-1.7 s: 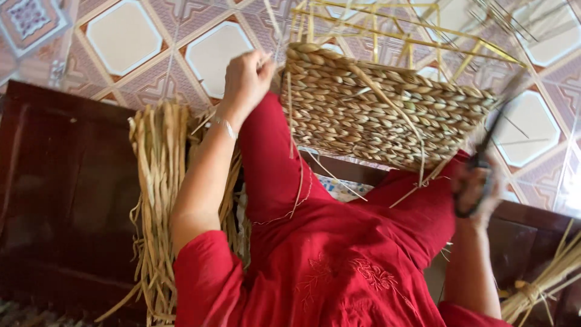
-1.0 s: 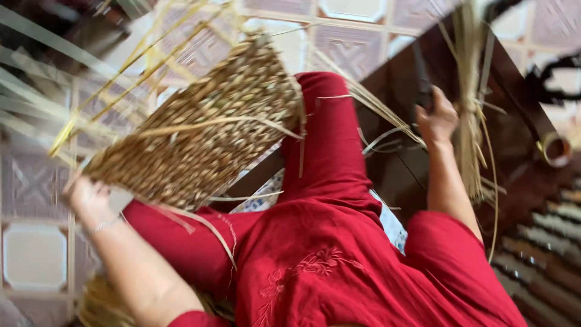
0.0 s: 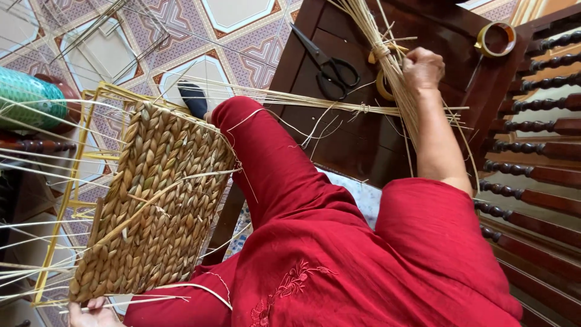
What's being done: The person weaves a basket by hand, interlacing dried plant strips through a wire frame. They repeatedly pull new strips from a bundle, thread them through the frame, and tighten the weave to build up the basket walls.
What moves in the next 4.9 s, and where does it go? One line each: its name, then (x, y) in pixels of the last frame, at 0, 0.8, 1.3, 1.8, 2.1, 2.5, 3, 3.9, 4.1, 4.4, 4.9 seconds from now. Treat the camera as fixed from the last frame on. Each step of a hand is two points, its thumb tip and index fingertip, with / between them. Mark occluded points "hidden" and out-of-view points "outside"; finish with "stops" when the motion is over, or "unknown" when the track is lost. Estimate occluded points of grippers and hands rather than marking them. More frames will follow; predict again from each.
thick tied bundle of thin pale strips: (390, 65) (379, 72) (383, 70) (384, 67) (386, 68) (384, 67) (384, 67) (384, 67) (384, 67) (384, 67) (376, 68)
long curved pale strip: (457, 123) (457, 123) (457, 123) (457, 123) (457, 123) (457, 123) (445, 111) (464, 79) (455, 74) stops
left hand: (61, 290)/(72, 273) (57, 297)/(64, 283) (61, 294)/(68, 280) (63, 290)/(70, 279) (63, 289)/(70, 276) (65, 286)/(69, 273) (69, 285)/(72, 277) (65, 291)/(69, 280) (64, 289)/(66, 279) (62, 292)/(66, 278) (56, 298)/(63, 284)
right hand: (405, 59)/(405, 59) (393, 86)/(396, 87) (398, 104)/(406, 103) (396, 93)/(399, 96) (398, 99)/(395, 98) (427, 101)/(430, 99) (459, 129)/(462, 127) (443, 92)/(445, 88) (421, 110)/(423, 106) (418, 112)/(423, 108) (421, 106)/(423, 108)

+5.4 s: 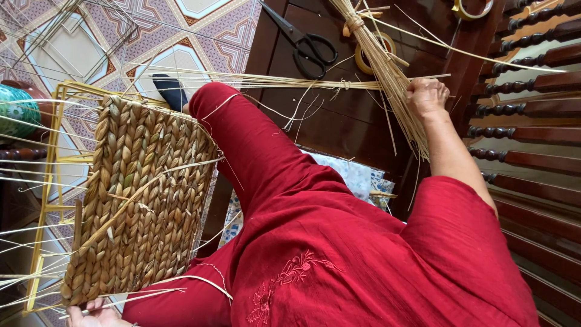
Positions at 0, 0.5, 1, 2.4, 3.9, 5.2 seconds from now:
partly woven basket on yellow wire frame: (135, 195) (135, 194) (140, 192) (138, 190) (149, 188) (166, 193)
thick tied bundle of thin pale strips: (372, 50) (372, 53) (378, 53) (378, 51) (369, 63) (389, 60)
left hand: (59, 301)/(65, 290) (60, 300)/(64, 291) (59, 294)/(64, 286) (65, 291)/(68, 282) (70, 281)/(75, 273) (94, 278)/(94, 275)
right hand: (407, 93)/(407, 94) (410, 95)/(416, 92) (454, 115)/(458, 112) (416, 83)/(419, 80) (392, 98)/(400, 95) (360, 18)/(363, 12)

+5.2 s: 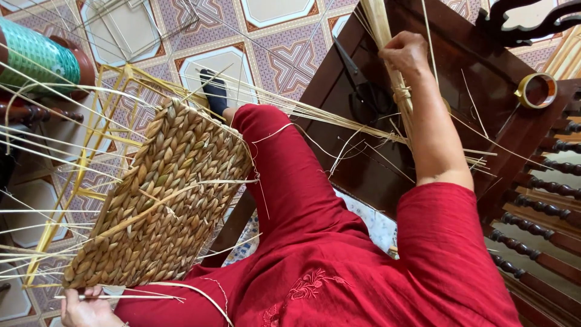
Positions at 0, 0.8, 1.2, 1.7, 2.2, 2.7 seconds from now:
partly woven basket on yellow wire frame: (159, 195) (158, 194) (161, 196) (165, 198) (167, 207) (145, 198)
thick tied bundle of thin pale strips: (403, 98) (396, 95) (395, 92) (402, 94) (357, 80) (357, 80)
straight flat pale strip: hidden hidden hidden hidden (343, 6) (126, 166)
left hand: (68, 281)/(68, 278) (59, 284)/(60, 282) (68, 281)/(69, 277) (70, 281)/(73, 277) (76, 291)/(79, 289) (55, 299)/(58, 286)
right hand: (383, 54)/(386, 50) (369, 25)/(368, 26) (354, 14)/(352, 5) outside outside (212, 146)/(207, 146)

